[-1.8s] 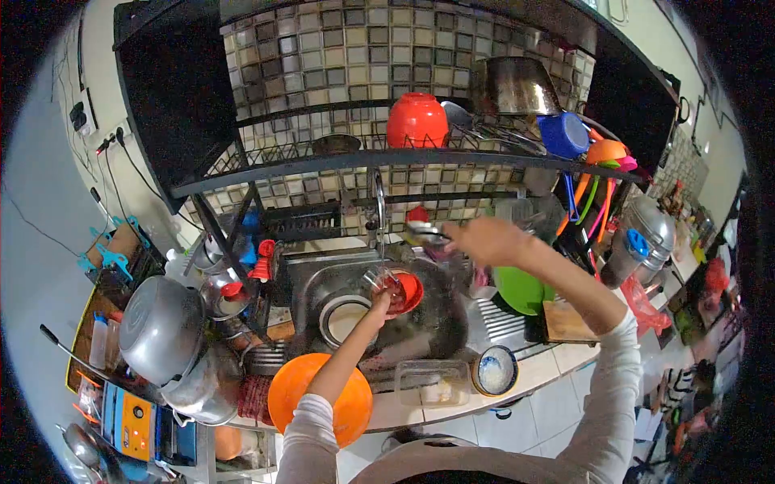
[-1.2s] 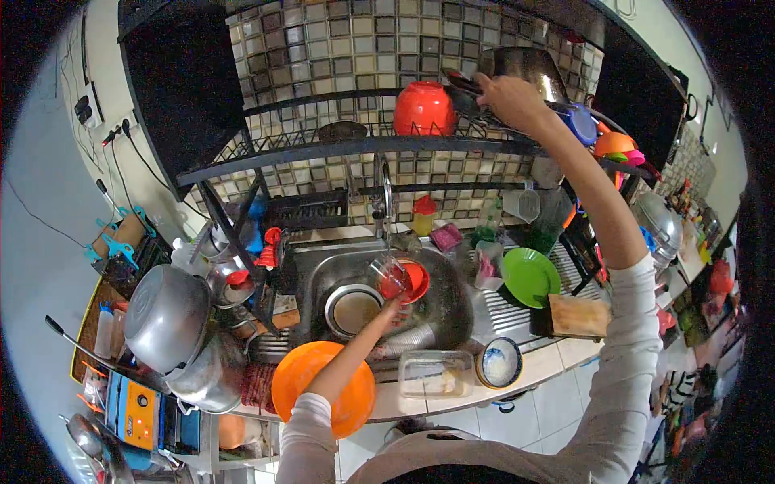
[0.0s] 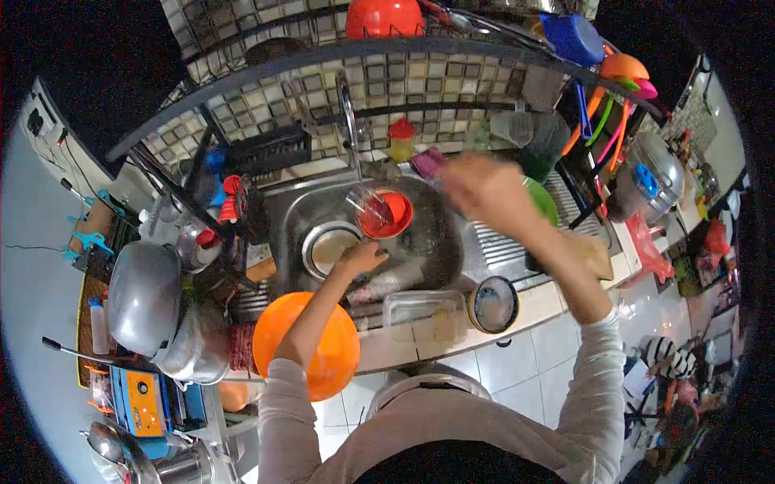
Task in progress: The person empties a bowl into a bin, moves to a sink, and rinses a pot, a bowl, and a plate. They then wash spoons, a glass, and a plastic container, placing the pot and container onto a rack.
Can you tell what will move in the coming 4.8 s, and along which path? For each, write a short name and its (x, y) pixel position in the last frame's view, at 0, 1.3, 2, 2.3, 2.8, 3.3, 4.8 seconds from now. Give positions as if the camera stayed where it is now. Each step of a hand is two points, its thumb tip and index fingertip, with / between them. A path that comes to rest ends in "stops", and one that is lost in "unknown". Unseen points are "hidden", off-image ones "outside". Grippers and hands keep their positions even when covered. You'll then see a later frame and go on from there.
clear rectangular plastic container: (424, 317) (364, 217) (368, 202) (385, 203) (358, 205) (360, 189) (361, 210)
left hand: (384, 258)/(373, 248) (343, 210)/(351, 211) (332, 194)/(345, 209) (349, 177)/(355, 183) (315, 194)/(327, 193) (321, 189)/(336, 188) (329, 202)/(334, 205)
right hand: (456, 189)/(448, 172) (347, 183)/(345, 180) (374, 193)/(375, 193) (374, 166)/(372, 169) (353, 192)/(349, 171) (365, 171)/(372, 176) (348, 184)/(349, 181)

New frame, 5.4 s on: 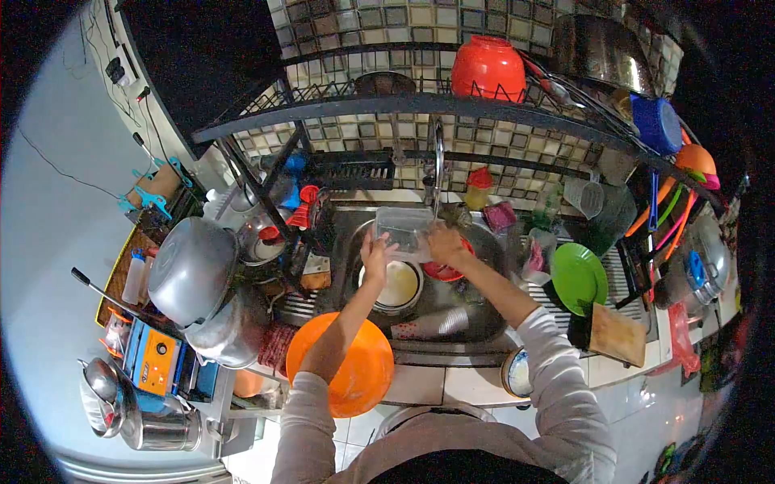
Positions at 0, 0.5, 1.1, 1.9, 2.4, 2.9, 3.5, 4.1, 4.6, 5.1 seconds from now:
clear rectangular plastic container: (404, 234) (403, 234) (407, 235) (410, 237) (415, 238) (448, 241) (462, 248) (466, 257) (456, 233) (419, 233)
left hand: (385, 236)/(373, 227) (377, 241)/(366, 228) (381, 241)/(369, 228) (391, 243)/(377, 223) (392, 241)/(384, 224) (417, 251)/(420, 251) (437, 236)/(432, 233) (438, 251)/(438, 253) (432, 251)/(433, 247) (399, 225)/(399, 220)
right hand: (429, 246)/(425, 233) (436, 247)/(430, 232) (433, 250)/(430, 232) (424, 251)/(424, 230) (432, 252)/(432, 231) (470, 229)/(464, 223) (483, 221)/(483, 216) (479, 224)/(484, 224) (483, 217)/(478, 212) (444, 230)/(446, 221)

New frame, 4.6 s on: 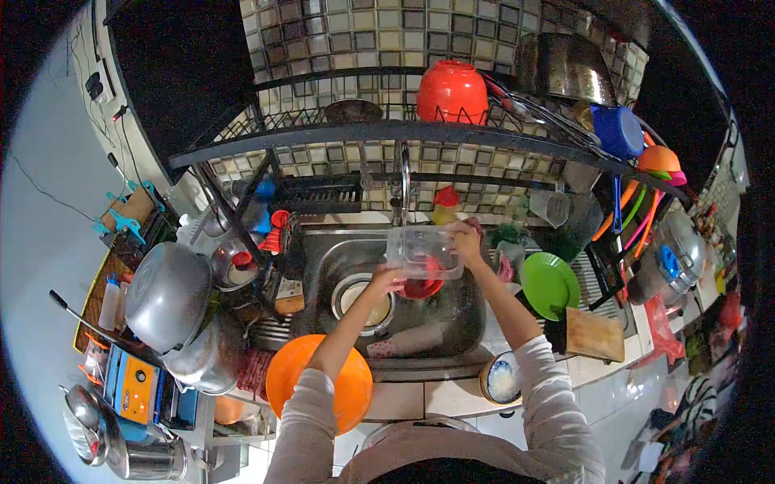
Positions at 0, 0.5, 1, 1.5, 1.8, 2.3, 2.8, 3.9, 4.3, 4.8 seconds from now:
clear rectangular plastic container: (425, 252) (389, 253) (395, 255) (394, 252) (399, 254) (387, 249) (408, 247) (428, 266) (404, 277) (389, 273)
left hand: (402, 270)/(403, 266) (368, 246)/(369, 241) (368, 249)/(367, 239) (369, 249)/(363, 236) (373, 253)/(368, 237) (358, 257)/(354, 237) (382, 267)/(375, 260) (408, 249)/(416, 250) (382, 251)/(374, 255) (368, 251)/(361, 252)
right hand: (450, 234)/(446, 230) (413, 249)/(414, 241) (405, 273)/(402, 265) (408, 276)/(398, 268) (415, 273)/(410, 260) (410, 262)/(405, 248) (422, 252)/(428, 242) (444, 285)/(440, 262) (398, 246)/(407, 250) (388, 231)/(394, 235)

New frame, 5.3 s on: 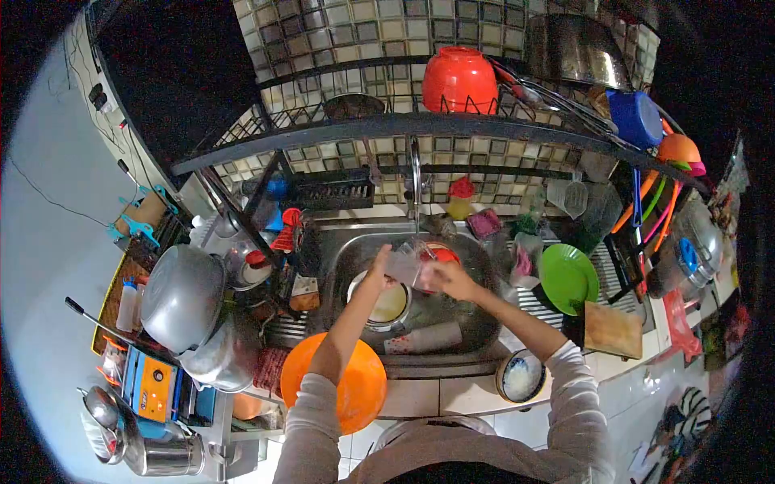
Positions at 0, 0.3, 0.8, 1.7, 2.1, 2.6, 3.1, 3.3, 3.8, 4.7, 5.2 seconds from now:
clear rectangular plastic container: (409, 269) (419, 258) (387, 272) (431, 253) (433, 243) (405, 247) (411, 247) (411, 247) (420, 261) (490, 264) (475, 279)
left hand: (389, 245)/(403, 251) (387, 248)/(396, 255) (356, 257)/(360, 260) (409, 243)/(405, 242) (432, 267)/(412, 258) (394, 237)/(416, 244) (406, 257)/(405, 252) (409, 262)/(414, 256) (402, 250)/(408, 252) (430, 308)/(427, 303) (465, 299)/(458, 286)
right hand: (426, 281)/(426, 278) (442, 222)/(439, 234) (400, 254)/(398, 235) (440, 240)/(453, 246) (462, 229)/(446, 243) (426, 256)/(426, 247) (412, 210)/(412, 224) (404, 210)/(404, 213) (444, 281)/(440, 269) (521, 287)/(517, 280) (498, 301)/(497, 268)

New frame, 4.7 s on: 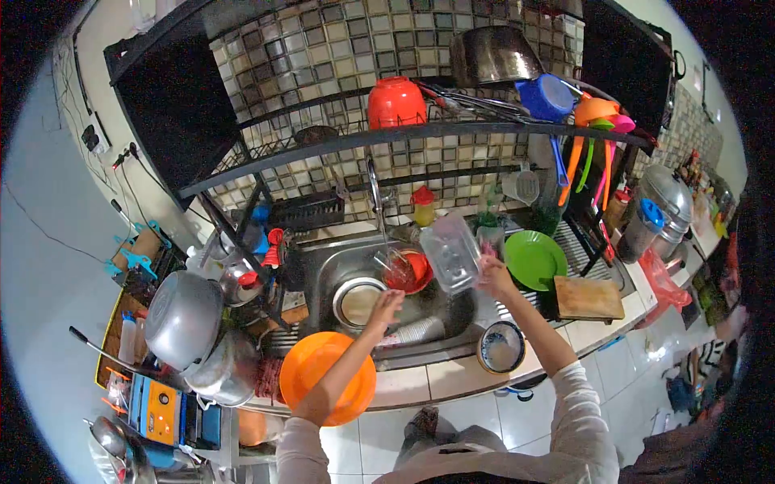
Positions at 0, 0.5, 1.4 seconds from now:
clear rectangular plastic container: (452, 253) (434, 262) (445, 55)
left hand: (401, 295)/(400, 293) (429, 280)/(424, 274) (427, 337)/(422, 330)
right hand: (483, 268)/(478, 263) (456, 275)/(453, 251) (475, 64)/(487, 37)

